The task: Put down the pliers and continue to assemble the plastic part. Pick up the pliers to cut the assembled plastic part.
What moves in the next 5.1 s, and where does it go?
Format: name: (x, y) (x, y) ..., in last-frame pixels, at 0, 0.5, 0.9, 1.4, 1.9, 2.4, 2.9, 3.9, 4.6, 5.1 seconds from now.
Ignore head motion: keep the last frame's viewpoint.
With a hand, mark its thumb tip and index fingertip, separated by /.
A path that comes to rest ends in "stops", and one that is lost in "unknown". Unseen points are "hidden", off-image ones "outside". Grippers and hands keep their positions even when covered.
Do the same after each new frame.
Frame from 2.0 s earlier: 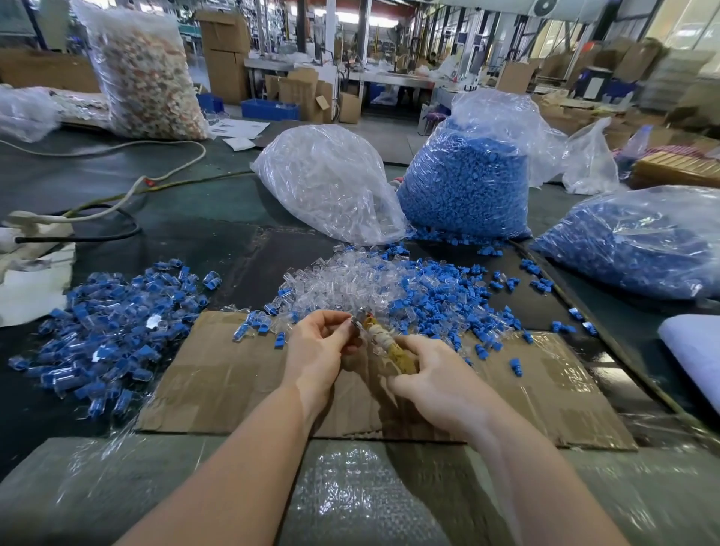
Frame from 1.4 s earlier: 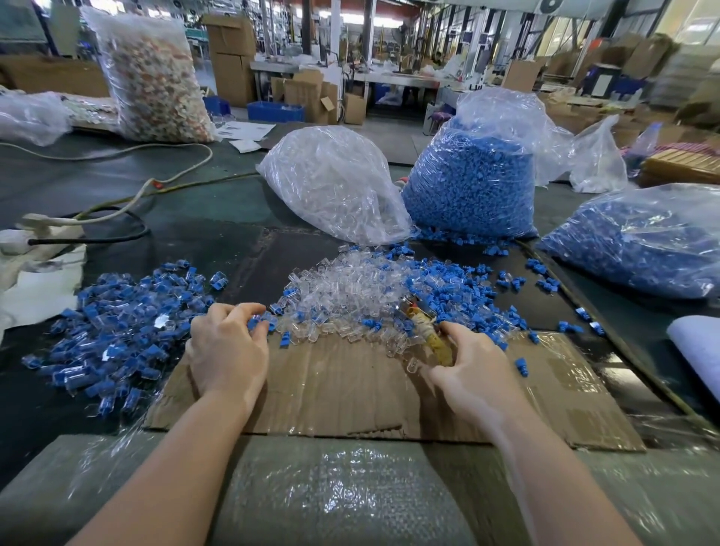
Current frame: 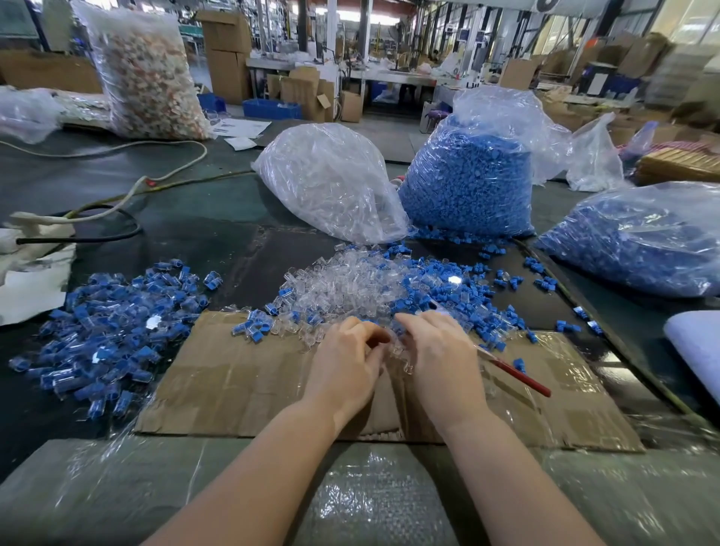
pliers with red and yellow handles: (486, 356) (486, 356) (486, 356) (486, 356) (486, 356) (486, 356) (486, 356) (441, 341) (385, 344) (386, 349)
small blue and clear plastic part: hidden hidden (372, 329) (373, 333) (369, 333) (370, 338) (369, 340) (363, 328) (356, 320) (355, 319)
left hand: (387, 336)/(391, 331) (394, 343)/(397, 332) (372, 334)/(366, 328) (364, 332)/(368, 327) (354, 328)/(362, 319) (364, 340)/(371, 330) (361, 336)/(370, 329) (359, 327)/(361, 321) (350, 319)/(352, 315) (349, 320)/(350, 314)
right hand: (408, 338)/(396, 322) (409, 319)/(402, 316) (384, 333)/(381, 331) (387, 339)/(380, 330) (378, 335)/(379, 337) (373, 339)/(379, 350) (368, 346)/(363, 326) (441, 354)/(473, 324) (400, 368)/(403, 372) (391, 366)/(391, 373)

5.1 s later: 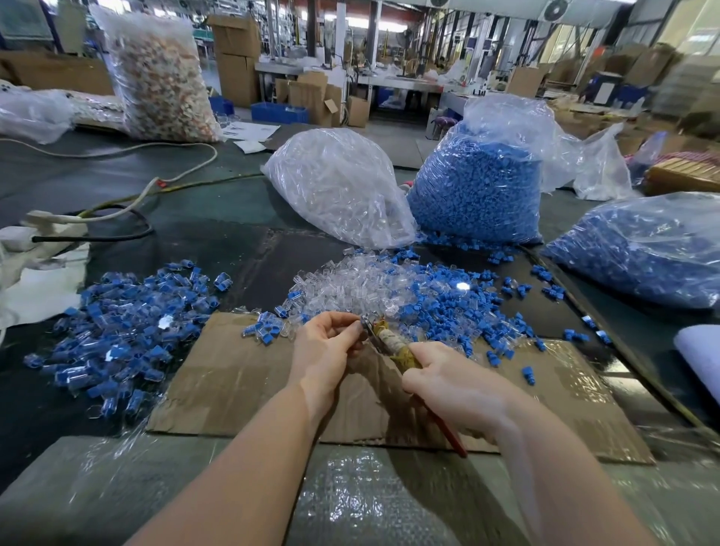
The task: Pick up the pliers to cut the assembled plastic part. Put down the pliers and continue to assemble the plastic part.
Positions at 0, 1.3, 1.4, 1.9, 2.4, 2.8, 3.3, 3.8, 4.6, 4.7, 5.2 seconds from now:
pliers with red and yellow handles: (403, 356) (467, 346) (467, 346) (482, 360) stops
small blue and clear plastic part: hidden hidden hidden hidden (374, 341) (363, 329) hidden hidden hidden hidden (367, 336)
left hand: (359, 325)/(361, 320) (272, 312)/(272, 299) (295, 318)/(293, 312) (365, 339)/(370, 327) (372, 337)/(379, 329) (354, 328)/(362, 317) (365, 334)/(374, 327) (366, 333)/(371, 326) (363, 340)/(372, 334) stops
right hand: (402, 372)/(403, 380) (447, 354)/(484, 335) (447, 352)/(482, 334) (432, 340)/(430, 341) (390, 322)/(386, 322) (380, 310)/(367, 307) (379, 316)/(375, 308) (382, 317)/(380, 308) (379, 325)/(385, 310) (379, 325)/(386, 310) (393, 335)/(385, 326)

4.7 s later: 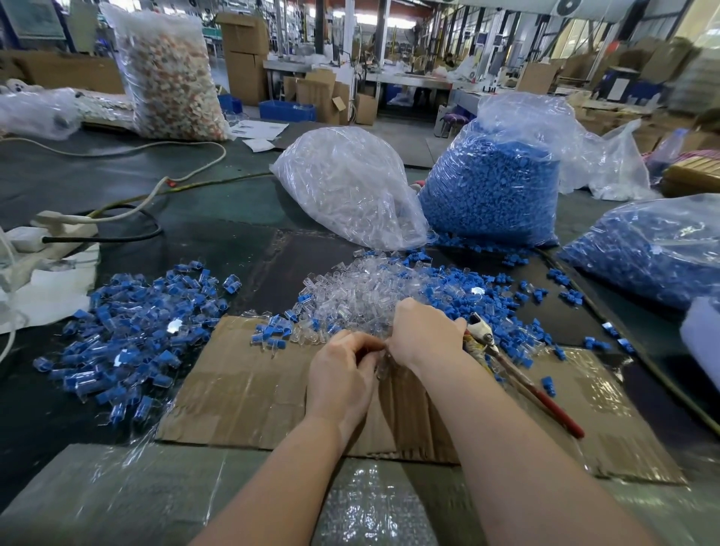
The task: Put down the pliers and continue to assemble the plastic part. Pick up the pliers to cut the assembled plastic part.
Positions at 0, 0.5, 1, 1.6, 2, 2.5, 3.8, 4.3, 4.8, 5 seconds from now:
pliers with red and yellow handles: (497, 366) (497, 366) (497, 366) (497, 366) (497, 366) (489, 363) (421, 362) (420, 364) (439, 350) (464, 347)
small blue and clear plastic part: hidden (380, 343) (390, 353) (392, 355) (392, 355) (387, 345) (373, 320) (373, 322) hidden hidden
left hand: (374, 347)/(384, 341) (375, 346)/(384, 339) (386, 354)/(393, 349) (382, 350)/(390, 346) (386, 350)/(391, 346) (383, 342)/(385, 339) (364, 318)/(367, 316) (366, 320)/(367, 317) (302, 311)/(305, 311) (257, 314)/(260, 308)
right hand: (392, 331)/(398, 316) (407, 342)/(399, 333) (395, 358)/(394, 353) (388, 361)/(387, 342) (388, 362)/(387, 344) (471, 380)/(520, 372) (429, 403)/(425, 395) (423, 397)/(421, 397) (431, 387)/(428, 350) (460, 386)/(474, 335)

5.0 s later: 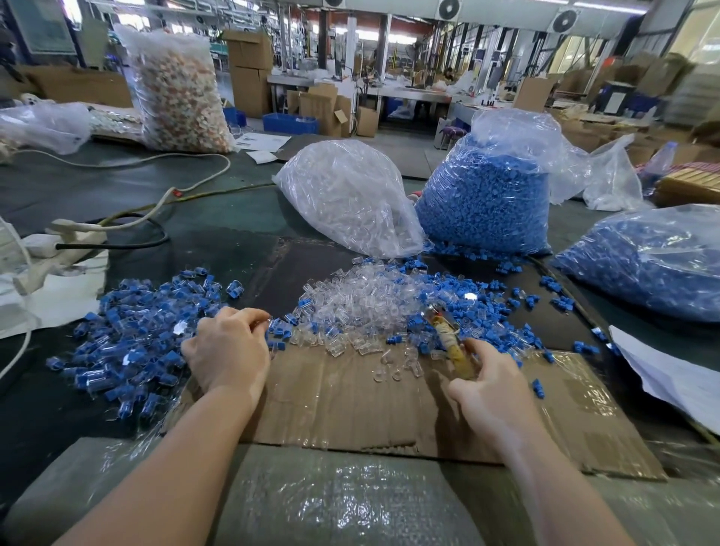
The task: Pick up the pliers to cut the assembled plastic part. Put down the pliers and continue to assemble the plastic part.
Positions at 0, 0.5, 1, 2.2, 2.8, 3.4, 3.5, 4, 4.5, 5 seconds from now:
pliers with red and yellow handles: (452, 346) (476, 353) (487, 365) stops
left hand: (258, 315)/(262, 310) (400, 374)/(397, 352) (383, 345)/(388, 329) (382, 350)/(382, 348) (380, 347)/(388, 340) (382, 348)/(386, 347) (384, 349)/(388, 349) (387, 354)/(394, 348) stops
right hand: (449, 383)/(463, 336) (457, 361)/(495, 328) (423, 335)/(422, 316) (411, 330)/(403, 333) (406, 361)/(407, 359) (400, 365)/(407, 369) (400, 366)/(407, 370) (401, 358)/(408, 367) (397, 360)/(403, 367) (393, 362)/(392, 350)

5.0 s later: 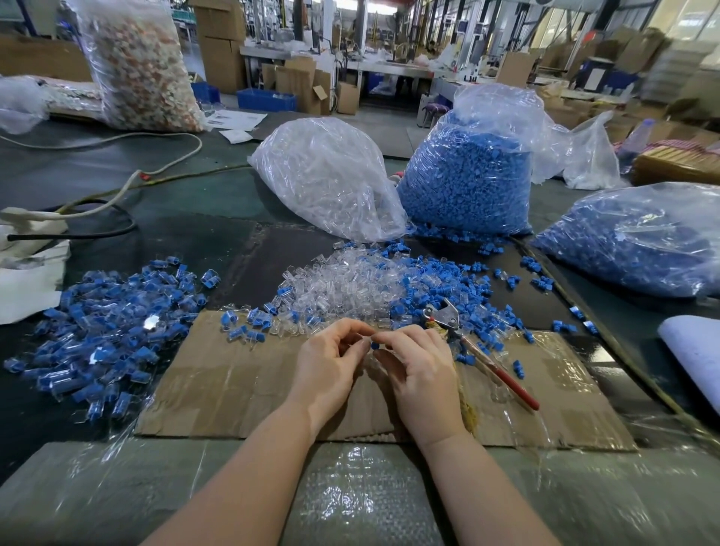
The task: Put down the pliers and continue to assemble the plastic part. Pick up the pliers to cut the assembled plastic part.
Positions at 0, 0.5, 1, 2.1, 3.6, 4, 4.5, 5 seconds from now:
pliers with red and yellow handles: (468, 350) (468, 350) (444, 337) (399, 344) (392, 347) (422, 329) (452, 336) (451, 335)
small blue and clear plastic part: (375, 344) (373, 344) (369, 339) (359, 317) (346, 306) hidden hidden hidden
left hand: (368, 341)/(378, 334) (369, 343)/(374, 337) (363, 339)/(366, 334) (352, 317)/(353, 315) (336, 302)/(343, 298) (265, 292)/(269, 290) (331, 314)/(336, 307) (389, 352)/(388, 341)
right hand: (375, 351)/(374, 338) (375, 351)/(373, 338) (429, 347)/(473, 327) (406, 369)/(396, 371) (393, 388)/(365, 367) (426, 355)/(423, 313) (436, 346)/(466, 318) (433, 342)/(464, 313)

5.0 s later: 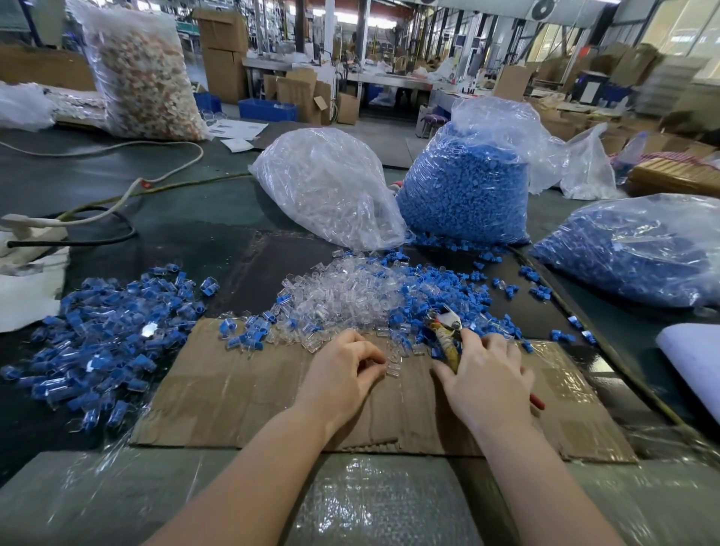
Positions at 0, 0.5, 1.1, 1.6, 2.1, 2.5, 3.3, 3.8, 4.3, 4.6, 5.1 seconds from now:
pliers with red and yellow handles: (450, 343) (471, 360) (471, 360) (471, 360) (471, 360) (471, 360) (471, 360) (471, 360) (471, 360) (447, 337) (446, 340)
left hand: (389, 360)/(388, 350) (380, 350)/(384, 341) (383, 352)/(384, 343) (367, 347)/(372, 335) (360, 343)/(365, 343) (367, 351)/(374, 349) (372, 354)/(384, 352) (367, 349)/(379, 347) (372, 354)/(376, 351) (370, 352)/(373, 348) (364, 343)/(365, 339)
right hand: (432, 351)/(463, 321) (426, 335)/(414, 327) (411, 337)/(402, 336) (394, 341)/(398, 347) (384, 360)/(389, 363) (385, 363)/(392, 367) (380, 361)/(388, 369) (372, 361)/(369, 343) (372, 362)/(370, 346) (423, 345)/(446, 321) (440, 349)/(459, 355)

